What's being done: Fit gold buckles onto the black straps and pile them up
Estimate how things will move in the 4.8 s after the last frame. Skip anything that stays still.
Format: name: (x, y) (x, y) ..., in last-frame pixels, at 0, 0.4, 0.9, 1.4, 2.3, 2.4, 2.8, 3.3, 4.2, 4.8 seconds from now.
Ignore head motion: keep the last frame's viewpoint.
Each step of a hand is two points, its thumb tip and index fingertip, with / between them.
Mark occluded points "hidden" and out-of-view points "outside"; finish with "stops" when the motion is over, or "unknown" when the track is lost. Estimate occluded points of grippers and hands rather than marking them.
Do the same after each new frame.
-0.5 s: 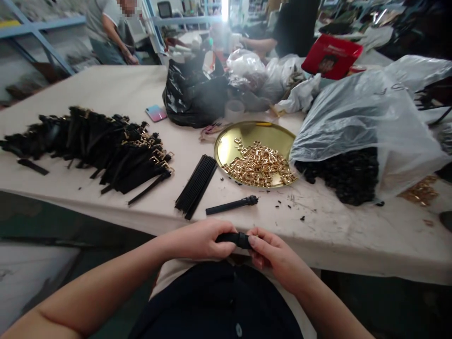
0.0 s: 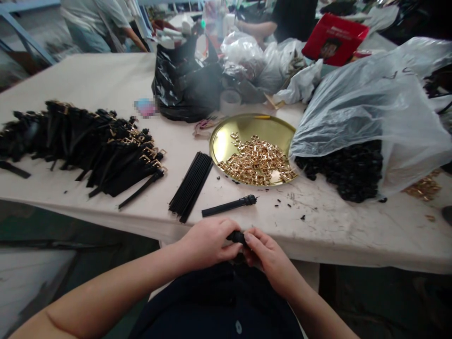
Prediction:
black strap with gold buckle: (237, 237) (235, 243) (237, 252) (238, 251) (243, 256) (244, 261) (240, 257) (239, 258) (248, 257) (235, 196)
black strap with loops: (229, 206) (229, 206) (229, 206) (229, 206) (229, 206) (229, 206) (229, 206) (229, 206) (229, 206) (238, 197)
left hand: (238, 246)/(238, 234) (236, 253)/(241, 240) (237, 261)/(241, 252) (237, 260)/(244, 253) (240, 262)/(241, 253) (240, 262)/(238, 257) (235, 263)/(236, 256) (236, 262)/(237, 256) (246, 254)/(238, 264) (222, 204)/(223, 199)
right hand: (245, 234)/(247, 246) (241, 243)/(244, 249) (245, 254)/(250, 262) (246, 251)/(251, 261) (248, 262)/(250, 262) (248, 266)/(250, 266) (248, 265)/(249, 263) (247, 263)/(245, 265) (248, 260)/(241, 245) unknown

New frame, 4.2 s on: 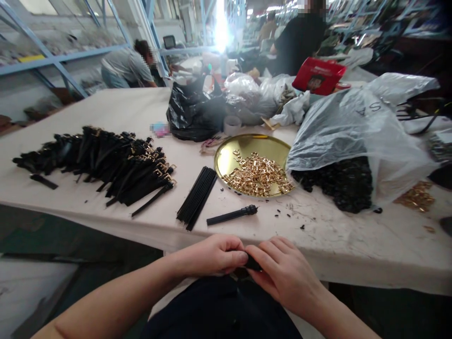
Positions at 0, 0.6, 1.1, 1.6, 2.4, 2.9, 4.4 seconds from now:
black strap with gold buckle: (249, 261) (237, 206) (147, 182) hidden hidden hidden hidden
black strap with loops: (232, 216) (239, 206) (149, 186) hidden hidden hidden hidden
flat black strap: hidden hidden hidden (191, 181) (241, 223) (257, 238) (258, 247)
left hand: (246, 256)/(240, 267) (225, 212)/(226, 209) (157, 180)/(149, 167) (195, 183)/(192, 186) (239, 220)/(239, 215) (260, 237)/(265, 243) (258, 250)/(257, 264)

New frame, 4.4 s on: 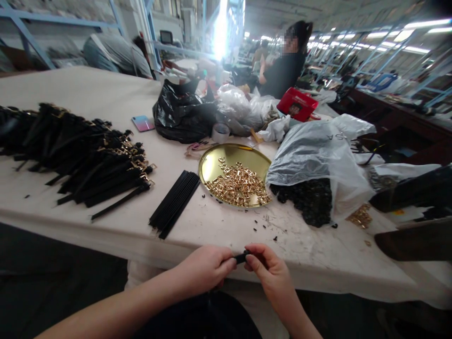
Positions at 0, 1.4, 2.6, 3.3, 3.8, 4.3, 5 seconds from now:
flat black strap: (234, 260) (226, 226) (223, 229) (223, 228) (230, 249) (232, 248) (232, 254)
gold buckle: hidden (259, 198) (234, 242) (236, 231) (232, 247) (232, 251) (231, 256)
left hand: (234, 263)/(232, 277) (228, 228)/(231, 233) (233, 233)/(230, 236) (230, 230)/(228, 236) (231, 257)/(234, 258) (234, 253)/(231, 259) (236, 258)/(231, 266)
right hand: (248, 256)/(247, 251) (261, 198)/(260, 200) (234, 232)/(231, 222) (237, 235)/(238, 229) (233, 251)/(231, 243) (240, 241)/(240, 253) (236, 254)/(238, 259)

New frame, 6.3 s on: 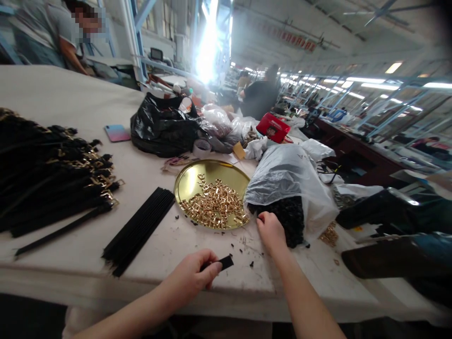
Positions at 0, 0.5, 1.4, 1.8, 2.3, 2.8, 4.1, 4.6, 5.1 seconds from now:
flat black strap: (218, 266) (209, 259) (210, 274) (198, 286) (193, 313) (194, 322) (189, 327) (175, 307) (161, 288)
gold buckle: hidden hidden hidden (209, 287) (220, 307) (223, 315) hidden hidden hidden
small black strap loop: (259, 216) (239, 247) (223, 273) (212, 297) (208, 319) (202, 324) hidden hidden (170, 288)
left hand: (220, 266)/(215, 274) (215, 263)/(213, 269) (206, 275)/(208, 261) (206, 290)/(205, 282) (195, 320)/(195, 315) outside/(198, 327) outside/(191, 329) unknown
right hand: (260, 221)/(259, 220) (241, 245)/(241, 243) (230, 269)/(217, 278) (212, 291)/(204, 291) (211, 316)/(216, 322) (206, 318)/(213, 309) unknown

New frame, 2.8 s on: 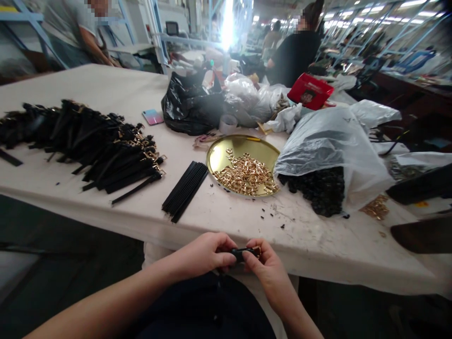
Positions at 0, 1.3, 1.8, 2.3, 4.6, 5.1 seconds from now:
flat black strap: (234, 253) (230, 258) (218, 243) (207, 229) hidden hidden
small black strap loop: (241, 255) hidden hidden (213, 230) hidden hidden

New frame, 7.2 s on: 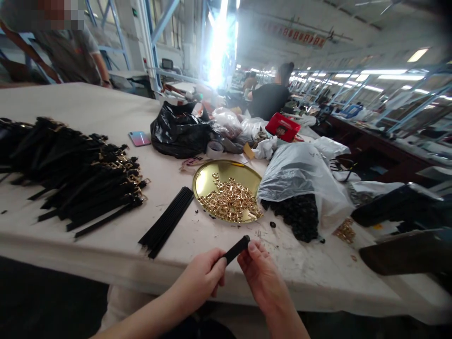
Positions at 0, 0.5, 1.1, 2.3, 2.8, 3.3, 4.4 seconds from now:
flat black strap: (230, 255) (229, 261) (230, 241) (215, 250) (219, 251) (222, 251) (228, 280)
small black strap loop: (247, 241) (238, 257) hidden hidden hidden hidden hidden
gold buckle: hidden hidden hidden hidden hidden (219, 250) (224, 281)
left hand: (228, 261)/(231, 269) (231, 264)/(228, 278) (232, 242)/(230, 253) (215, 264)/(214, 266) unknown
right hand: (252, 244)/(252, 244) (238, 263)/(238, 252) (238, 242)/(235, 240) unknown

